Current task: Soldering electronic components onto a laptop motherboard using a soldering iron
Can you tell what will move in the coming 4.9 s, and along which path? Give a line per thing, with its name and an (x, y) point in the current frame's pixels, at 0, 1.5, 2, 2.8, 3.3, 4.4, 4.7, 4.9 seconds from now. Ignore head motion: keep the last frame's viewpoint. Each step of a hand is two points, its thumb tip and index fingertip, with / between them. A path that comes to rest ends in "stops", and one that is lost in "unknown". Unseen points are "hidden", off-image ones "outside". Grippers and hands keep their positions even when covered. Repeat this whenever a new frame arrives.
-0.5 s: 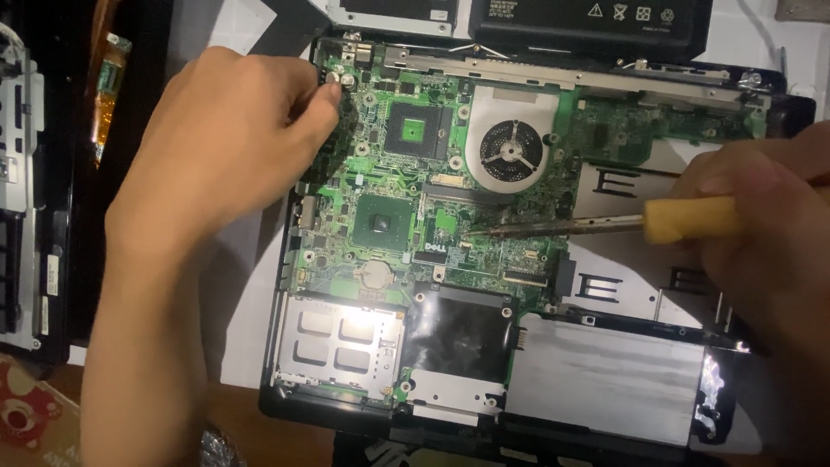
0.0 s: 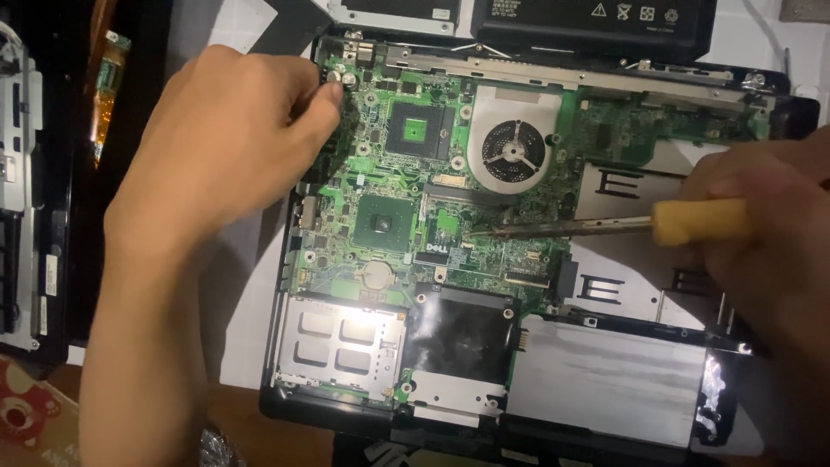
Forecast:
yellow-handled soldering iron: (682, 222) (681, 213) (681, 215) (662, 201) (683, 215) (684, 201) (683, 203) (686, 212)
right hand: (690, 223)/(692, 204) (681, 200)/(701, 183) (679, 220)/(709, 188) (685, 180)/(690, 179) (722, 217)/(708, 177) (659, 195)/(689, 176) (674, 203)/(693, 181) (675, 203)/(700, 185)

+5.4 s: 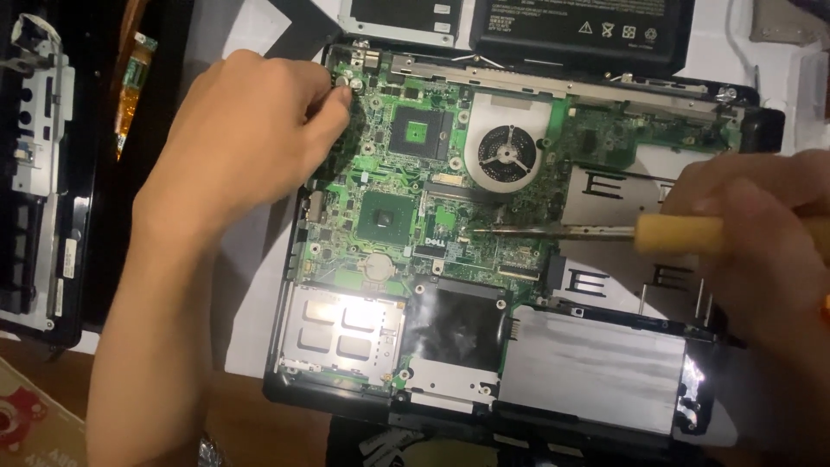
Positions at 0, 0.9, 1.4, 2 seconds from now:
yellow-handled soldering iron: (664, 233) (666, 241) (663, 246) (652, 252)
right hand: (729, 175)/(688, 230) (718, 210)/(682, 240) (714, 195)/(664, 257) (696, 223)/(719, 267)

